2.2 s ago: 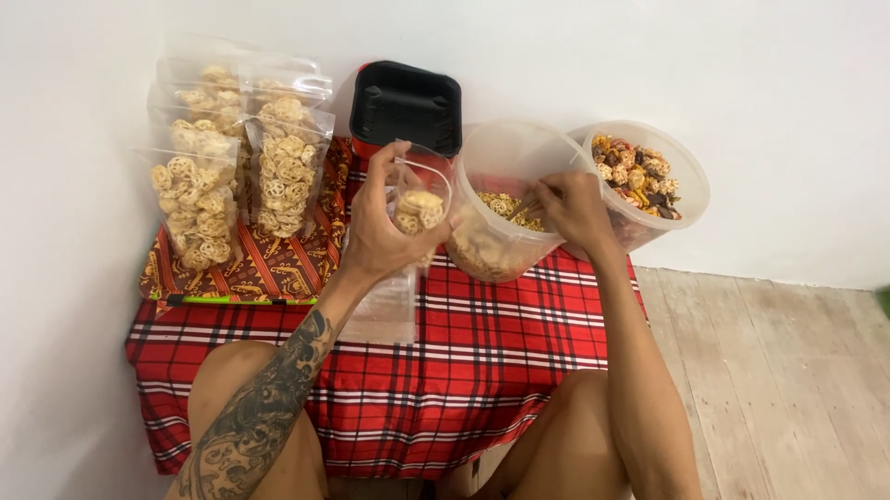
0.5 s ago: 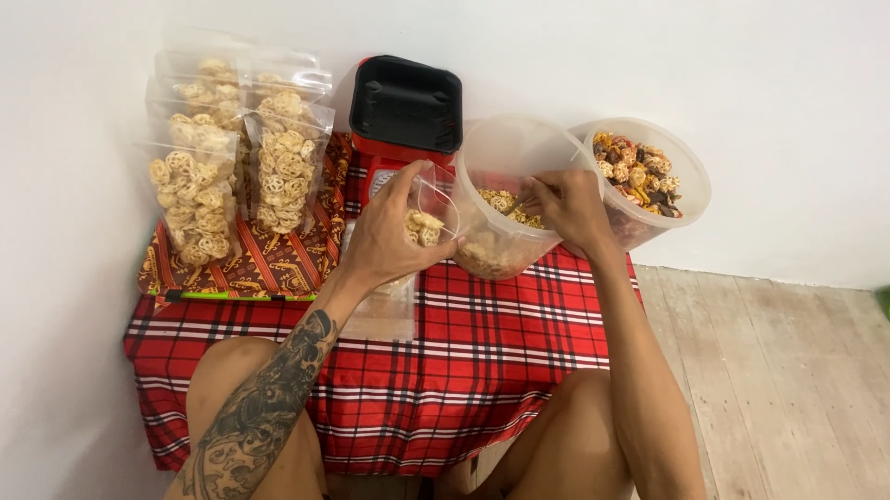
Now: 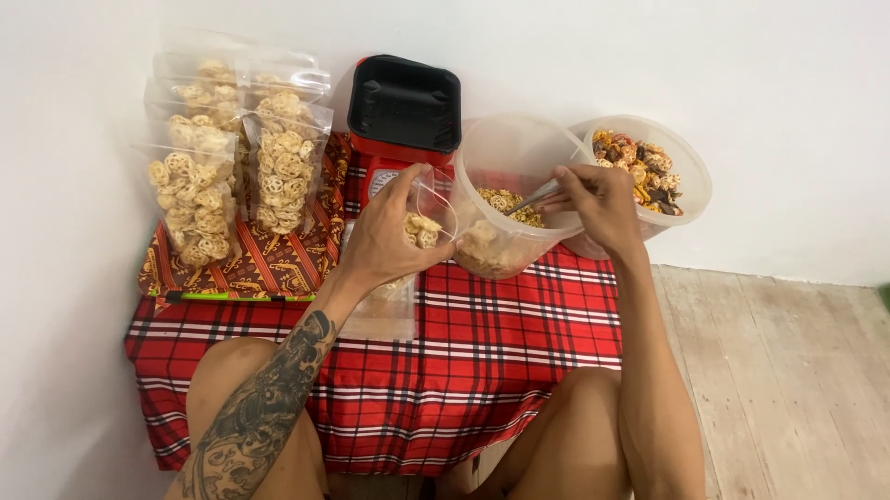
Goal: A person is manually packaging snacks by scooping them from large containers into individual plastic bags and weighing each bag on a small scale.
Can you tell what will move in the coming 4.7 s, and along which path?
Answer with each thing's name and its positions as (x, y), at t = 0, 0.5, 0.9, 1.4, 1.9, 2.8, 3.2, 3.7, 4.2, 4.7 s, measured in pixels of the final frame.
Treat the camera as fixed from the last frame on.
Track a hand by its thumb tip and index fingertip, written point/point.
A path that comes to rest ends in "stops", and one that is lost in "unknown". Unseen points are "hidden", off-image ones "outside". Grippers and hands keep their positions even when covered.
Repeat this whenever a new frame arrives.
metal spoon: (535, 196) (546, 189) (551, 175) (483, 192) (452, 208) (438, 212) (439, 218) (458, 211) (443, 224) (443, 217)
left hand: (458, 248)/(430, 162) (462, 256)/(434, 172) (462, 260)/(436, 176) (460, 252)/(431, 181) (459, 258)/(430, 192) stops
right hand: (559, 169)/(546, 178) (596, 167)/(579, 173) (620, 149)/(601, 153) (512, 174)/(499, 177) (463, 205)/(454, 206) (448, 214)/(443, 206) (449, 214)/(444, 215) (476, 200)/(471, 202) (451, 213)/(446, 216) (459, 209)/(450, 210)

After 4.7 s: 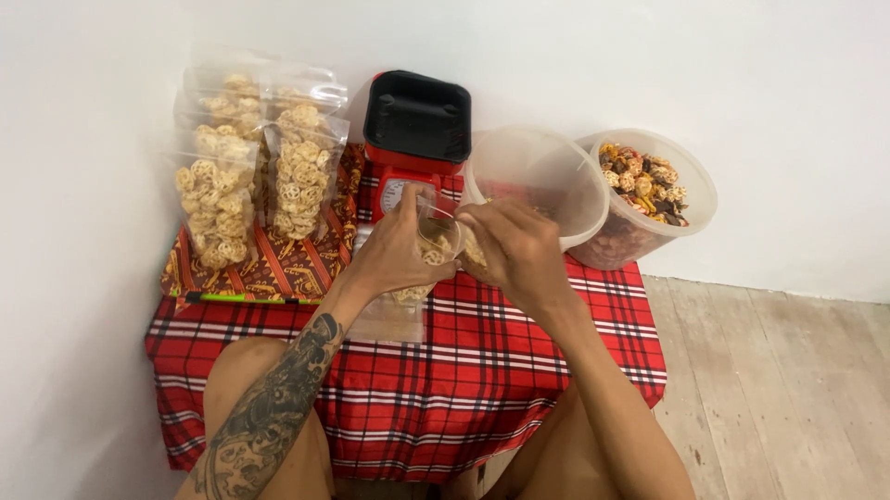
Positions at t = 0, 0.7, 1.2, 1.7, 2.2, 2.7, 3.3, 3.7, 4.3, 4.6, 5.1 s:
metal spoon: (452, 222) (505, 194) (528, 192) (502, 189) (501, 192) (544, 189) (563, 176) (497, 186) (522, 206) (535, 199) (545, 191)
left hand: (464, 268)/(434, 196) (456, 267)/(428, 190) (456, 268)/(429, 188) (453, 269)/(429, 186) (453, 267)/(430, 184) (454, 266)/(434, 180) stops
right hand: (468, 215)/(459, 216) (521, 175)/(514, 186) (544, 171)/(537, 178) (516, 173)/(507, 176) (509, 176)/(501, 185) (574, 167)/(558, 173) (633, 151)/(614, 156) (535, 163)/(522, 161) (527, 189)/(521, 200) (562, 175)/(548, 181) (587, 165)/(572, 172)

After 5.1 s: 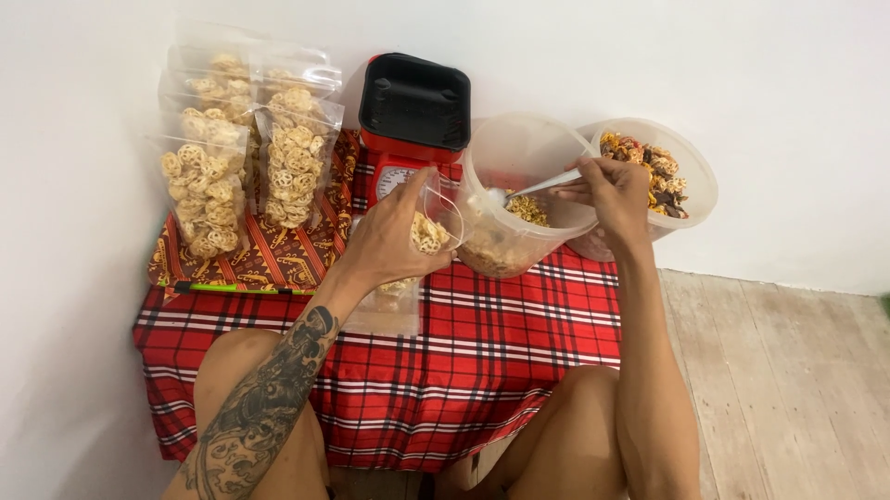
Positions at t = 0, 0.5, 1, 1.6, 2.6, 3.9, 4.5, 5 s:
clear zip bag of wheel snacks: (426, 237) (427, 240) (426, 236) (425, 238) (426, 243) (424, 235) (475, 257) (475, 258)
metal spoon: (544, 183) (538, 167) (542, 182) (543, 189) (488, 183) (550, 208) (566, 195) (566, 195)
left hand: (454, 258)/(435, 166) (459, 257)/(439, 168) (459, 255)/(432, 164) (454, 256)/(431, 164) (462, 253)/(434, 168) (457, 247)/(422, 160) (460, 228)/(424, 156) (454, 219)/(438, 173)
right hand: (587, 158)/(571, 164) (607, 139)/(585, 143) (587, 153)/(576, 160) (571, 161)/(555, 169) (520, 161)/(510, 161) (554, 173)/(558, 160) (515, 257)/(513, 256) (518, 248)/(512, 247)

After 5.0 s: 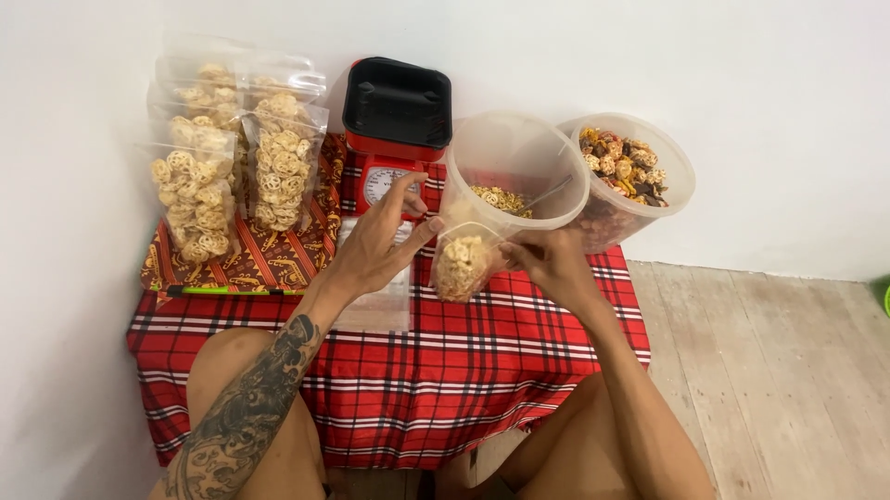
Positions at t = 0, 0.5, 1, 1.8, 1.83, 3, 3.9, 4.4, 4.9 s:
clear zip bag of wheel snacks: (464, 260) (457, 251) (447, 251) (449, 244) (448, 243) (467, 243) (460, 257) (448, 224) (421, 27)
left hand: (441, 222)/(425, 177) (470, 278)/(464, 204) (463, 251)/(460, 215) (460, 253)/(456, 198) (459, 255)/(456, 196) (438, 239)/(443, 227) (427, 255)/(431, 250) (410, 223)/(416, 219) (377, 13)/(377, 13)
right hand: (507, 248)/(501, 247) (507, 244)/(499, 246) (462, 252)/(470, 217) (456, 264)/(466, 234) (456, 261)/(467, 234) (504, 242)/(500, 239) (492, 262)/(489, 257) (489, 238)/(483, 231) (464, 42)/(460, 39)

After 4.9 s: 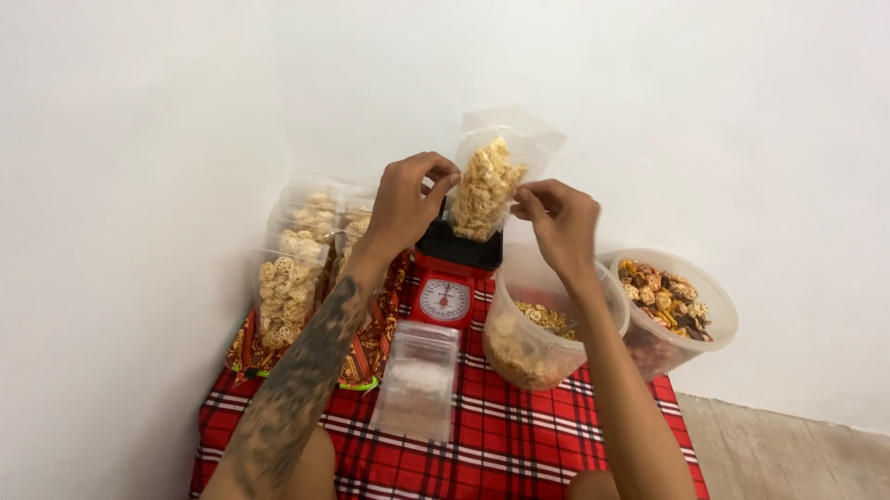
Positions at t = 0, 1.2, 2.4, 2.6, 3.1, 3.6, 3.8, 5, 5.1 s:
clear zip bag of wheel snacks: (488, 183) (467, 193) (436, 346) (438, 348) (442, 355) (443, 355) (440, 361) (446, 366) (448, 365)
left hand: (457, 175)/(457, 175) (442, 185)/(442, 183) (447, 336)/(447, 300) (452, 336)/(455, 311) (454, 334)/(450, 322) (453, 331)/(449, 328) (464, 337)/(458, 332) (467, 338)/(454, 333) (461, 341)/(451, 329)
right hand: (519, 193)/(517, 190) (494, 198)/(493, 193) (459, 338)/(462, 313) (457, 337)/(458, 313) (458, 338)/(460, 328) (475, 337)/(473, 330) stops

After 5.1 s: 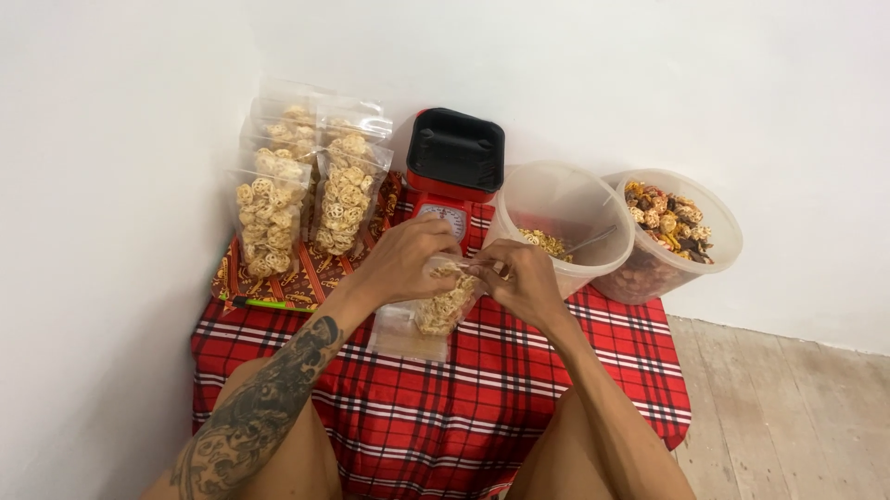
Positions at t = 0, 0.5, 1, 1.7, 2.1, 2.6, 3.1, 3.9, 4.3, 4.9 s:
clear zip bag of wheel snacks: (445, 297) (446, 296) (448, 295) (452, 297) (450, 295) (451, 296) (452, 295) (451, 293) (447, 298) (438, 213)
left hand: (460, 272)/(448, 259) (457, 270)/(447, 266) (442, 264)/(436, 262) (455, 270)/(440, 264) (441, 262)/(434, 259) (439, 260)/(434, 259) (442, 259)/(434, 257) (448, 259)/(443, 257) (449, 242)/(444, 247) (421, 195)/(423, 214)
right hand: (476, 273)/(472, 266) (473, 272)/(469, 265) (471, 270)/(469, 261) (467, 270)/(464, 266) (468, 268)/(468, 261) (466, 267)/(466, 262) (466, 266)/(466, 259) (477, 264)/(476, 260) (484, 241)/(481, 221) (421, 252)/(454, 193)

